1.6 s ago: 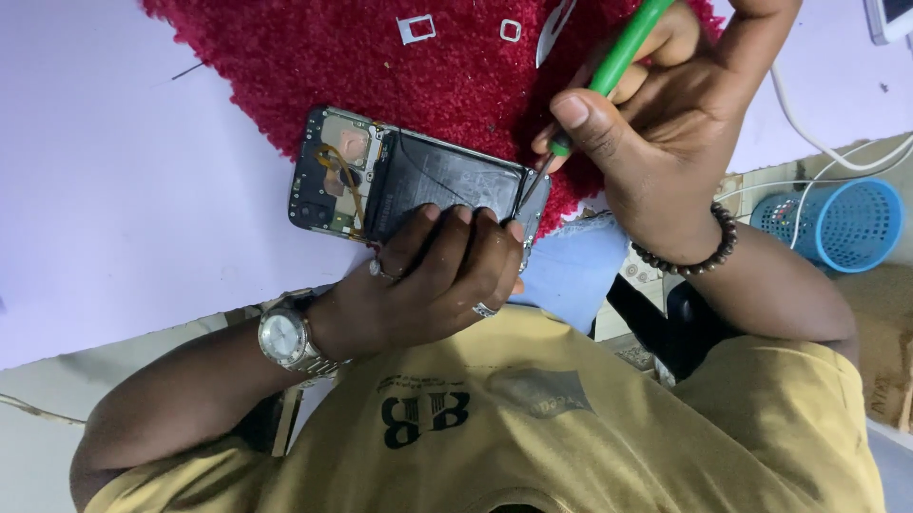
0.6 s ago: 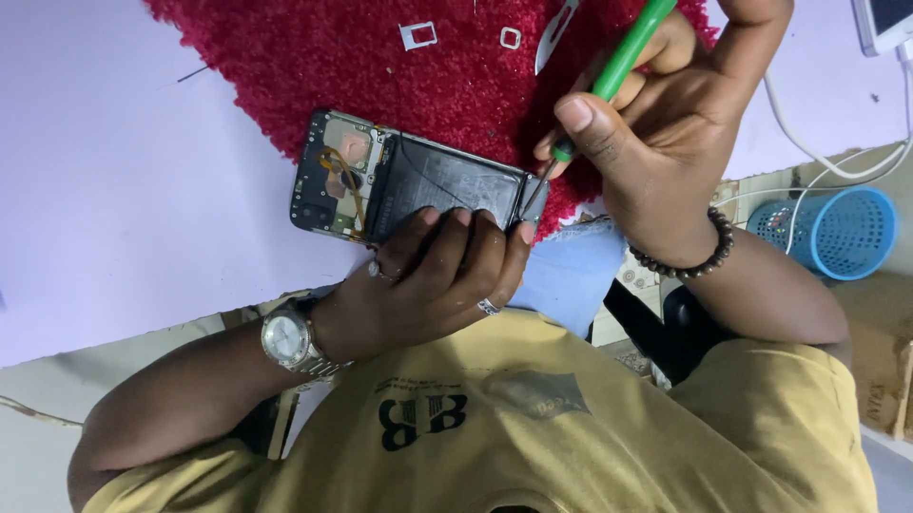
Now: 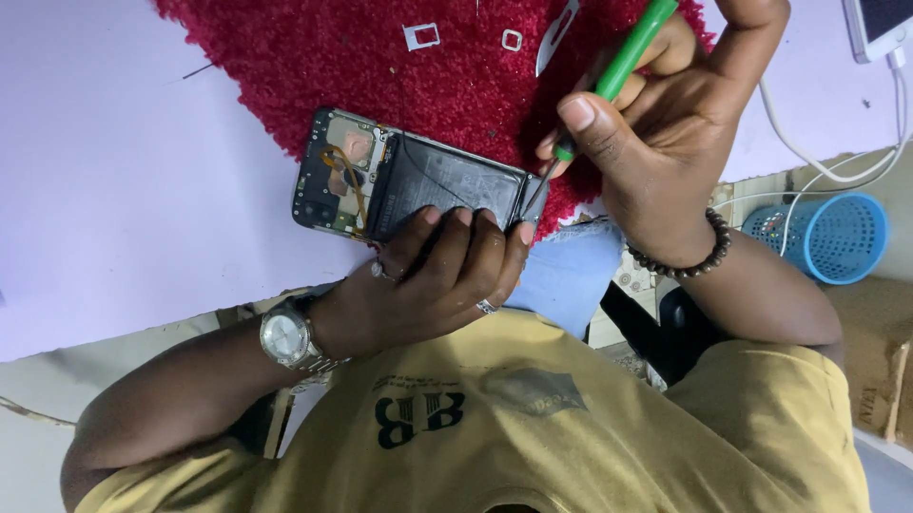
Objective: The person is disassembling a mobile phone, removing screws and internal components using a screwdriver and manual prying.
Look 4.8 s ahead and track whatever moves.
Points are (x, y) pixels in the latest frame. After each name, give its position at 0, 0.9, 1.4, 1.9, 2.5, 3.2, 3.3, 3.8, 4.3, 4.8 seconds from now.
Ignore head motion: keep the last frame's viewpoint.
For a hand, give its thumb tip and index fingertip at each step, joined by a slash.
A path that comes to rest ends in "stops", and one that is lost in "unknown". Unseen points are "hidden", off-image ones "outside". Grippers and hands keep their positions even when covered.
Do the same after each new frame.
green screwdriver with black cap: (611, 83) (622, 90) (637, 107) (626, 233) (575, 216) (560, 232) (569, 229) (587, 225) (615, 218) (614, 226)
left hand: (515, 263)/(523, 228) (531, 308)/(514, 228) (513, 252)/(513, 225) (509, 244)/(509, 229) (476, 261)/(472, 266) (480, 253)/(469, 270) (481, 257)/(468, 268) (481, 252)/(471, 265) (471, 212)/(467, 263) (467, 214)/(466, 263)
right hand: (568, 95)/outside (560, 102)/outside (568, 122)/(764, 16) (604, 274)/(675, 224) (537, 272)/(568, 212) (526, 290)/(603, 246) (549, 266)/(557, 211) (537, 265)/(570, 193) (560, 263)/(626, 200) (561, 246)/(640, 214)

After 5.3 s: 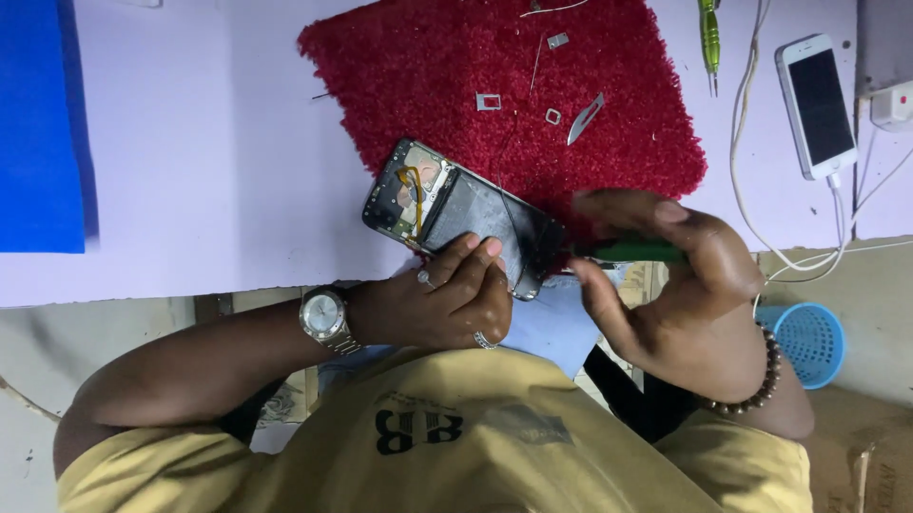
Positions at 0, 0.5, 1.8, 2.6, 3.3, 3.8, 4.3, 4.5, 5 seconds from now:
opened smartphone with exposed battery: (464, 217) (465, 218) (456, 257) (452, 234) (446, 234) (451, 234) (444, 230) (445, 232) (455, 232)
green screwdriver with black cap: (635, 251) (711, 166) (625, 110) (627, 111) (611, 115) (597, 119) stops
left hand: (501, 248)/(497, 280) (499, 263)/(502, 281) (471, 340)/(470, 340) (497, 326)/(495, 313) (468, 320)/(465, 318) (492, 320)/(490, 299) (483, 357)/(493, 307) (484, 345)/(452, 259) (461, 255)/(403, 142)
right hand: (567, 271)/(654, 222) (671, 159)/(761, 85) (608, 121)/(651, 57) (607, 118)/(649, 90) unknown

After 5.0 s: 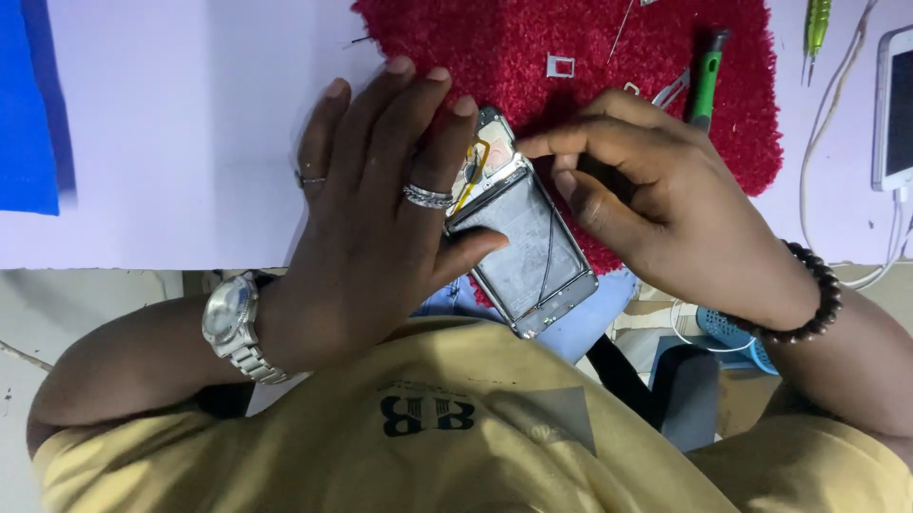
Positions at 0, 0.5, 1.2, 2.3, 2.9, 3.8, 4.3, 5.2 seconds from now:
left hand: (507, 244)/(469, 108) (505, 239)/(474, 114) (504, 240)/(474, 119) (488, 215)/(466, 193) (490, 210)/(466, 193) (491, 211)/(462, 201) stops
right hand: (568, 178)/(520, 150) (556, 185)/(510, 166) (532, 196)/(528, 168) (580, 114)/(578, 102) (528, 192)/(566, 97) (538, 168)/(533, 160) (544, 160)/(539, 168) (531, 157)/(537, 162)

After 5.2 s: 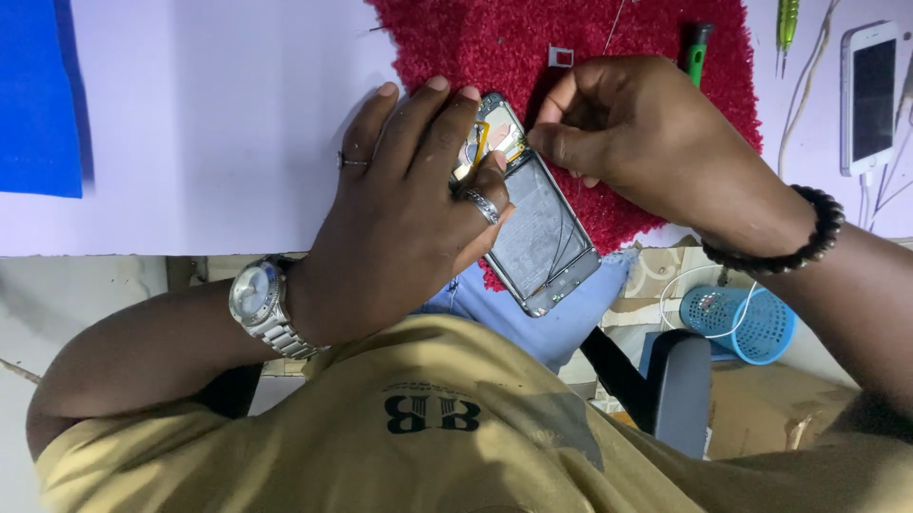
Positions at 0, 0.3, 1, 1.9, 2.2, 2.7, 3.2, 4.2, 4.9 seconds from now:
opened smartphone with exposed battery: (519, 204) (518, 204) (518, 205) (519, 203) (517, 203) (518, 205) (517, 208) (525, 238) (530, 219)
left hand: (492, 187)/(473, 186) (492, 185)/(472, 189) (496, 189)/(474, 186) (493, 185)/(474, 187) (493, 190)/(473, 188) (488, 187)/(474, 189) (496, 195)/(471, 193) (508, 215)/(495, 196) (516, 203)/(515, 140)
right hand: (534, 139)/(540, 144) (531, 139)/(541, 143) (528, 140)/(539, 152) (531, 138)/(540, 146) (529, 138)/(539, 149) (534, 147)/(535, 154) (548, 146)/(535, 158) (546, 170)/(531, 145) (624, 158)/(572, 127)

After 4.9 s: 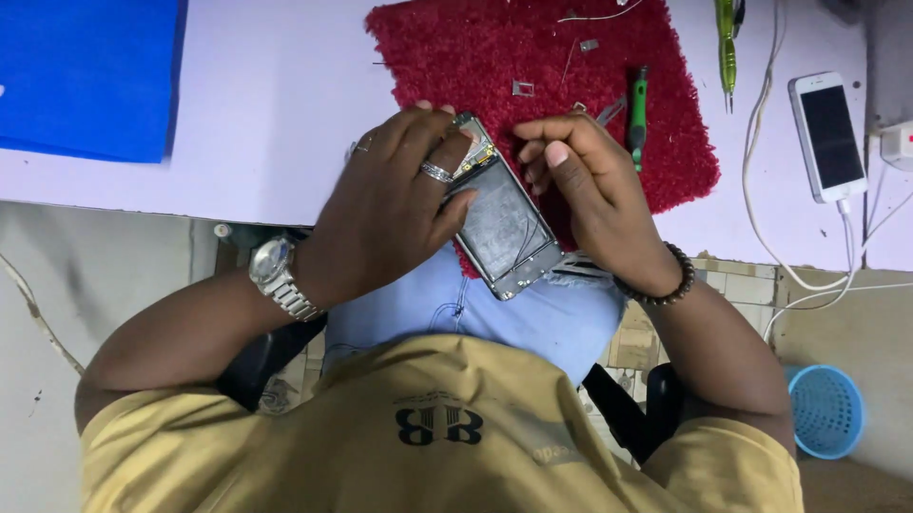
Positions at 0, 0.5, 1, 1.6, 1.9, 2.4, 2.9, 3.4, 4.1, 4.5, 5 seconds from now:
left hand: (477, 194)/(471, 139) (464, 194)/(459, 147) (467, 199)/(456, 117) (462, 199)/(465, 147) (459, 201)/(459, 158) (460, 207)/(459, 156) (458, 193)/(455, 153) (456, 203)/(453, 156) (451, 197)/(459, 157) (457, 190)/(459, 159) (458, 191)/(459, 158)
right hand: (554, 147)/(518, 131) (525, 158)/(498, 136) (521, 144)/(479, 138) (541, 152)/(481, 143) (537, 131)/(501, 133) (536, 143)/(499, 131) (541, 156)/(485, 137) (516, 156)/(485, 151) (529, 219)/(498, 202) (568, 209)/(514, 211) (568, 199)/(529, 197)

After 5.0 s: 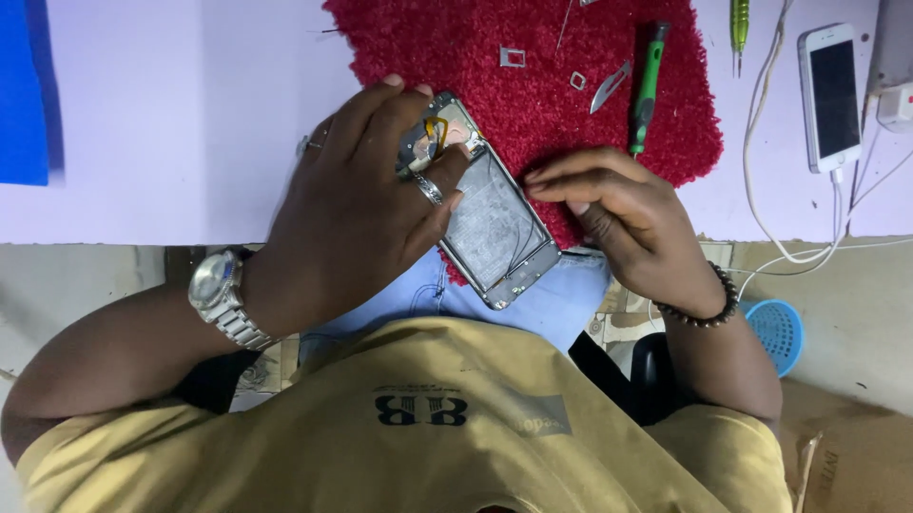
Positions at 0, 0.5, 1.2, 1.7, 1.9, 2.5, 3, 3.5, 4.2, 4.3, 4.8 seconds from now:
opened smartphone with exposed battery: (478, 200) (478, 199) (472, 200) (470, 201) (468, 201) (468, 199) (448, 214) (458, 199) (443, 179) (430, 190) (285, 249)
green screwdriver with black cap: (646, 91) (646, 91) (653, 68) (704, 94) (713, 87) (781, 120) (820, 134) (799, 120) (766, 106) stops
red shaggy mat: (525, 78) (525, 78) (525, 78) (525, 78) (525, 78) (553, 55) (594, 47) (589, 64) (568, 62) (569, 67) (557, 88)
left hand: (453, 191)/(455, 152) (464, 189)/(455, 151) (480, 308)/(460, 154) (482, 304)/(458, 156) (482, 309)/(453, 158) (479, 297)/(454, 155) (463, 310)/(422, 178) (509, 271)/(444, 158) (435, 206)/(307, 112) (430, 208)/(321, 116) (218, 260)/(119, 234)
right hand: (579, 195)/(536, 197) (562, 206)/(538, 195) (629, 96)/(672, 31) (704, 92)/(788, 40) (700, 88)/(790, 39) (779, 96)/(868, 60) (772, 143)/(810, 68) (760, 133)/(794, 59) (746, 104)/(763, 38) (746, 100)/(762, 34) (750, 79)/(760, 21)

